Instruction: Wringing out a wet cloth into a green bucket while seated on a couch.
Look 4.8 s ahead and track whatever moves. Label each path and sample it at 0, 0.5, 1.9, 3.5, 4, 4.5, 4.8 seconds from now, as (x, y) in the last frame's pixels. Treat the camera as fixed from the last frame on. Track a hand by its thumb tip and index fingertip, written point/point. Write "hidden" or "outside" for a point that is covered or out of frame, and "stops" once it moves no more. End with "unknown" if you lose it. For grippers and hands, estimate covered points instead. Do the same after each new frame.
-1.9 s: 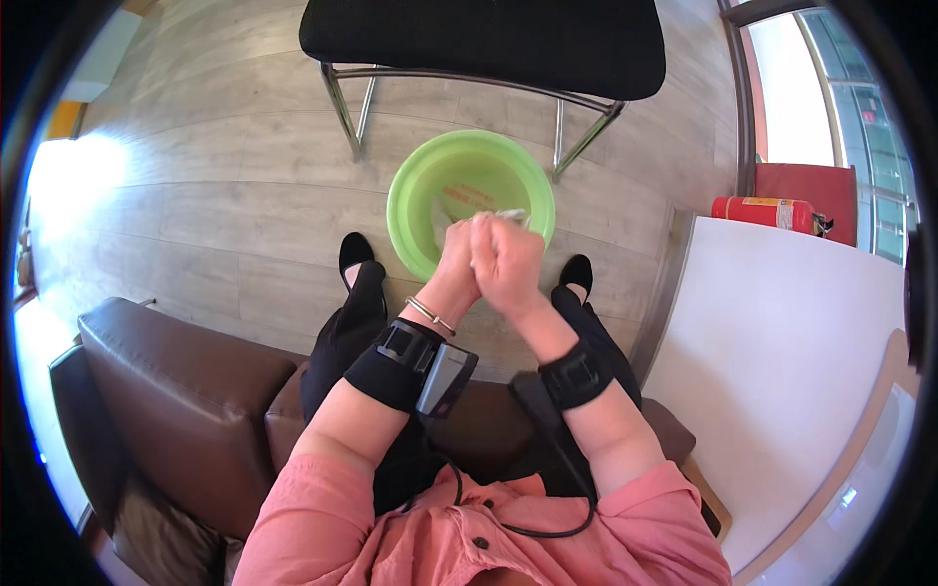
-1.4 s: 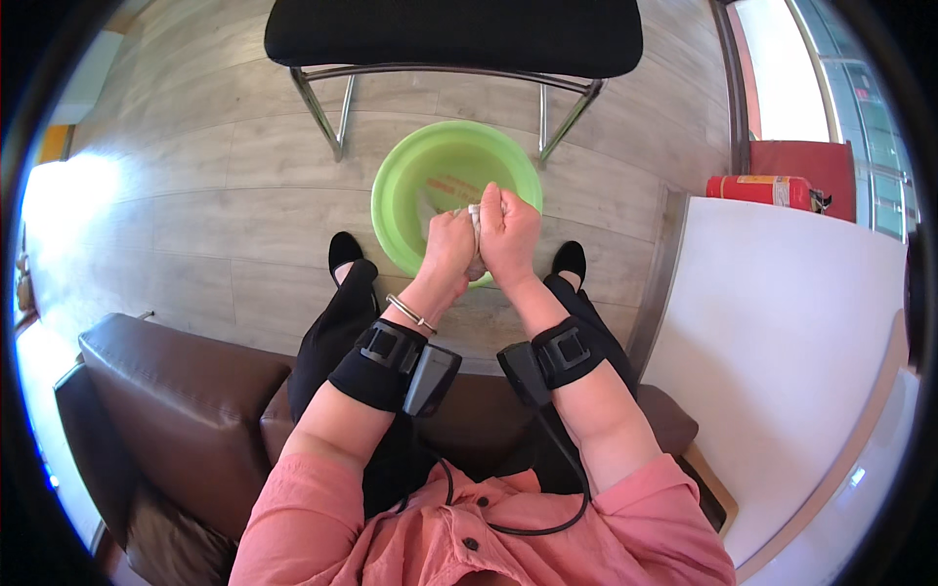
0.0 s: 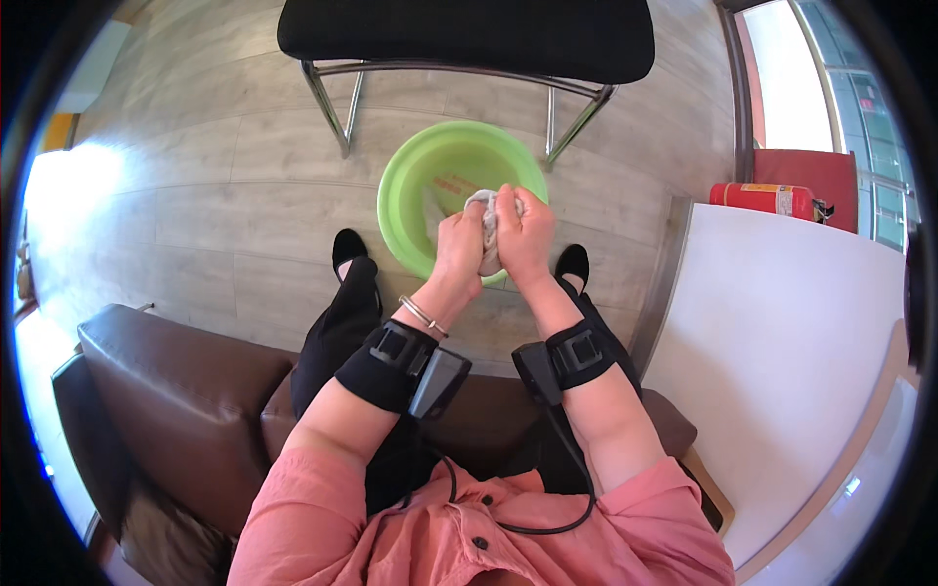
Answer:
light grey cloth: (488, 230) (479, 209) (470, 224) (465, 208) (499, 246) (501, 219) (464, 234)
left hand: (476, 201)/(495, 212) (467, 194)/(475, 200) (475, 207)/(491, 217) (482, 202)/(489, 210) (488, 202)/(503, 223) (446, 174)/(466, 186) (465, 197)/(493, 211)
right hand: (500, 187)/(500, 203) (502, 177)/(505, 178) (475, 205)/(481, 226) (480, 200)/(488, 212) (511, 187)/(514, 203) (589, 165)/(558, 173) (468, 205)/(475, 229)

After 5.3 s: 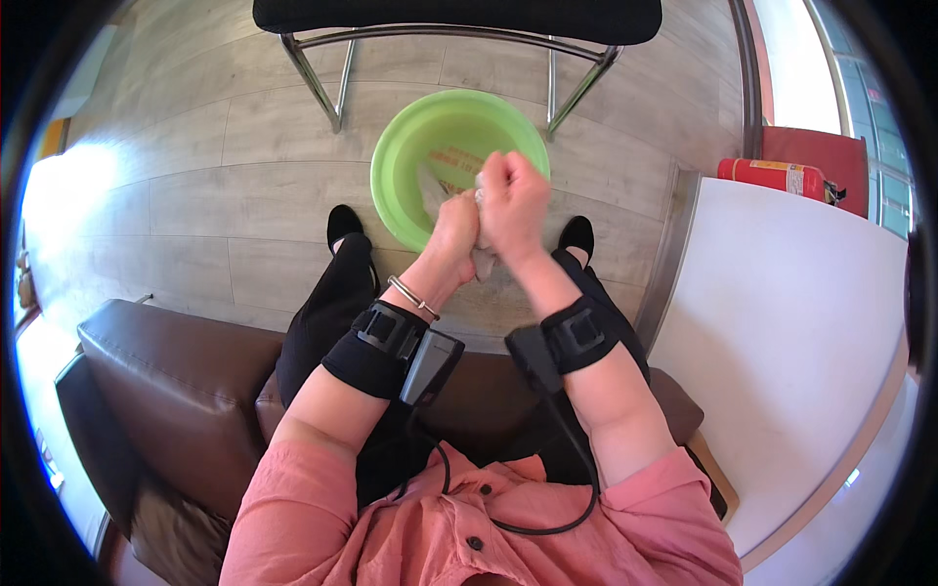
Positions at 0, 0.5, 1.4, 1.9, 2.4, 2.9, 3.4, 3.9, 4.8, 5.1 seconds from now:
light grey cloth: (481, 242) (483, 215) (468, 214) (486, 189) (480, 199) (482, 199) (438, 195) (444, 174) (482, 149) (472, 174)
left hand: (476, 189)/(497, 196) (469, 153)/(495, 174) (464, 174)/(477, 193) (444, 146)/(474, 157) (460, 167)/(480, 176) (455, 153)/(481, 164) (439, 158)/(460, 163) (465, 174)/(485, 185) (393, 124)/(420, 132) (416, 122)/(462, 130)
right hand: (487, 155)/(496, 176) (488, 160)/(482, 169) (459, 184)/(469, 198) (510, 136)/(500, 161) (476, 161)/(485, 188) (500, 138)/(494, 164) (431, 183)/(440, 195) (469, 169)/(474, 183) (568, 125)/(561, 134) (510, 139)/(511, 138)

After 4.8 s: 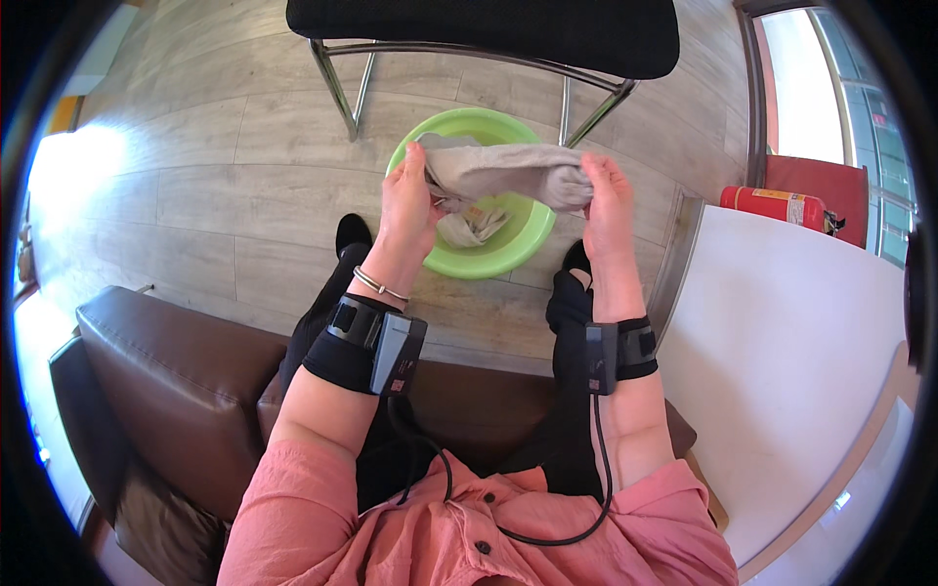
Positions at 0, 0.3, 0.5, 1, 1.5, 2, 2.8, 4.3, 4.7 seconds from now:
light grey cloth: (503, 170) (491, 194) (494, 223) (458, 195) (438, 205) (451, 212) (468, 201) (488, 246) (487, 216)
left hand: (418, 138)/(443, 147) (443, 138)/(486, 150) (489, 166)/(507, 171) (464, 175)/(479, 181) (451, 186)/(475, 183) (434, 168)/(464, 170) (437, 188)/(453, 184) (484, 195)/(502, 205) (467, 158)/(495, 180)
right hand: (588, 154)/(580, 161) (532, 163)/(530, 161) (511, 173)/(504, 175) (464, 201)/(465, 226) (460, 204)/(473, 223) (480, 186)/(476, 190) (433, 214)/(447, 218) (496, 185)/(504, 202) (509, 173)/(502, 176)

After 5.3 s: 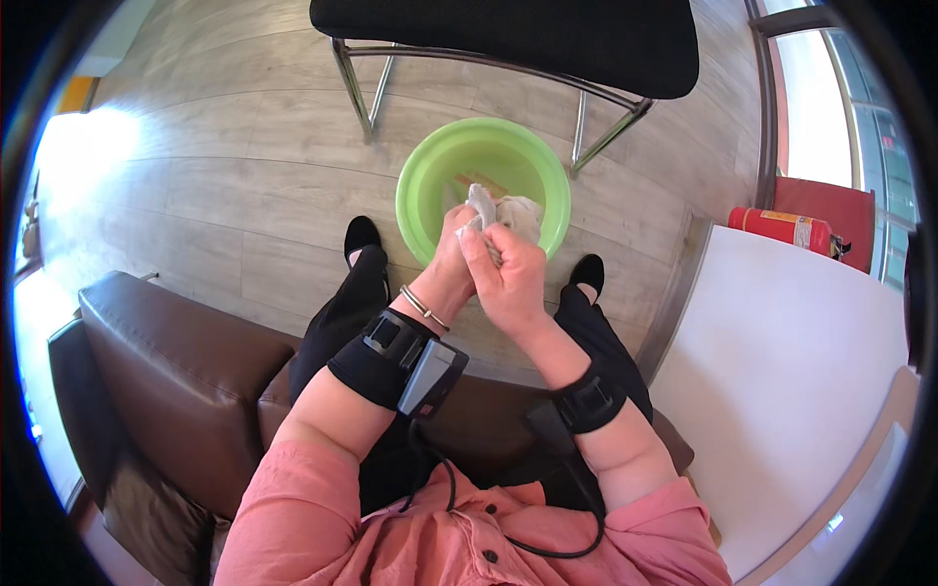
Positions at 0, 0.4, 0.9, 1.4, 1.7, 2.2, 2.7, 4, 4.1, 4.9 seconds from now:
light grey cloth: (484, 220) (487, 213) (495, 238) (481, 269) (520, 254) (495, 222) (510, 223) (490, 226) (526, 262) (507, 237)
left hand: (487, 194)/(507, 209) (473, 202)/(497, 205) (469, 177)/(497, 189) (483, 204)/(497, 216) (509, 213)/(523, 227) (497, 205)/(503, 218) (469, 175)/(483, 184) (489, 200)/(508, 208) (512, 219)/(529, 229) (495, 174)/(511, 194)
right hand: (471, 233)/(478, 249) (487, 213)/(497, 236) (508, 198)/(515, 218) (487, 230)/(495, 247) (538, 202)/(541, 218) (474, 228)/(488, 243) (569, 177)/(555, 195) (483, 223)/(491, 242) (543, 191)/(544, 218) (524, 193)/(518, 201)

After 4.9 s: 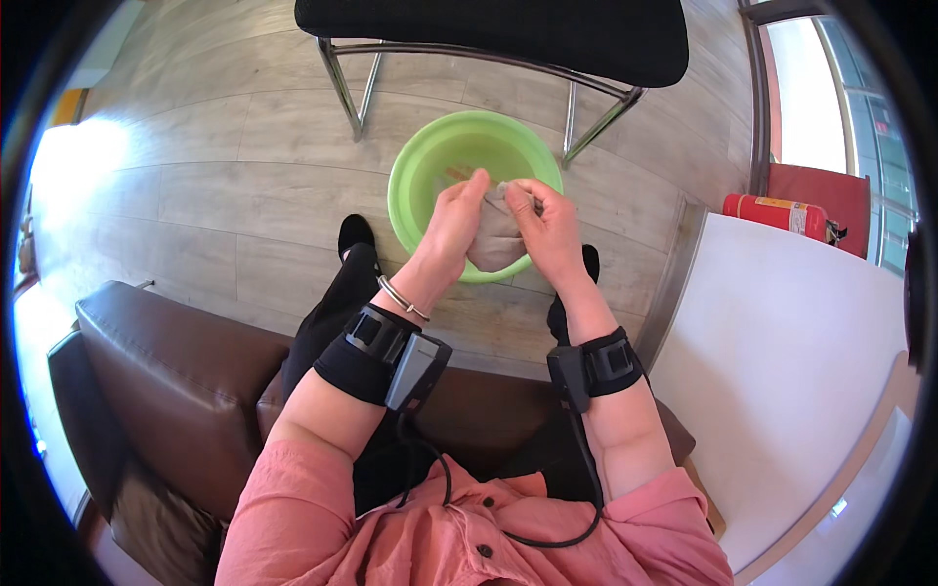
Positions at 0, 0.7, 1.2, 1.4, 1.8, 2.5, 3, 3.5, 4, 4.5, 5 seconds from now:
light grey cloth: (497, 231) (513, 218) (510, 220) (508, 221) (510, 220) (503, 238) (497, 209) (489, 224) (482, 228) (488, 240) (484, 248)
left hand: (482, 169)/(500, 188) (503, 191)/(505, 195) (497, 180)/(511, 192) (497, 182)/(509, 193) (500, 180)/(508, 189) (493, 197)/(507, 206) (470, 172)/(488, 180) (475, 181)/(491, 190) (474, 176)/(501, 188) (483, 192)/(495, 199) (483, 194)/(498, 202)
right hand: (512, 187)/(507, 194) (545, 177)/(533, 193) (540, 174)/(524, 192) (536, 176)/(521, 193) (543, 174)/(529, 192) (518, 187)/(519, 207) (533, 176)/(528, 181) (478, 210)/(485, 218) (496, 192)/(507, 189) (517, 183)/(517, 205) (512, 183)/(512, 211)

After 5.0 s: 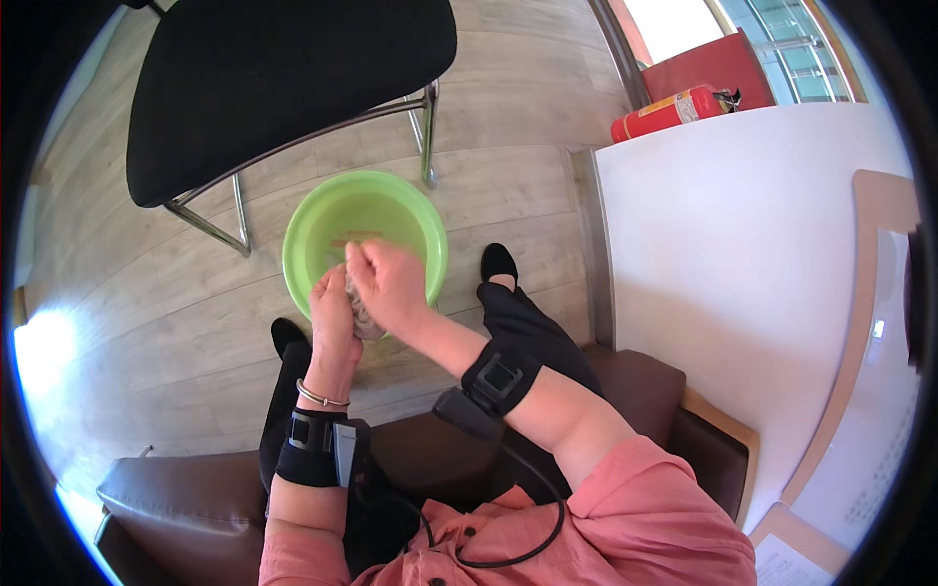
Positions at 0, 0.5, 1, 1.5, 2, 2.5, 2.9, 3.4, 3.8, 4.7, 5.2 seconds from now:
light grey cloth: (362, 311) (362, 289) (353, 268) (361, 281) (395, 302) (391, 288) (366, 316) (369, 307) (378, 273) (362, 268) (366, 300)
left hand: (342, 263)/(359, 262) (326, 256)/(346, 247) (304, 254)/(325, 241) (329, 245)/(347, 243) (377, 271)/(391, 270) (358, 254)/(375, 255) (352, 259)/(371, 261) (358, 266)/(373, 265) (347, 250)/(364, 261) (337, 268)/(329, 231) (354, 264)/(367, 259)
right hand: (350, 245)/(367, 267) (367, 227)/(369, 230) (425, 180)/(361, 192) (351, 240)/(345, 218) (371, 240)/(388, 259) (387, 222)/(400, 242) (340, 271)/(360, 286) (349, 267)/(366, 282) (382, 216)/(392, 237) (385, 245)/(373, 232) (349, 273)/(365, 283)

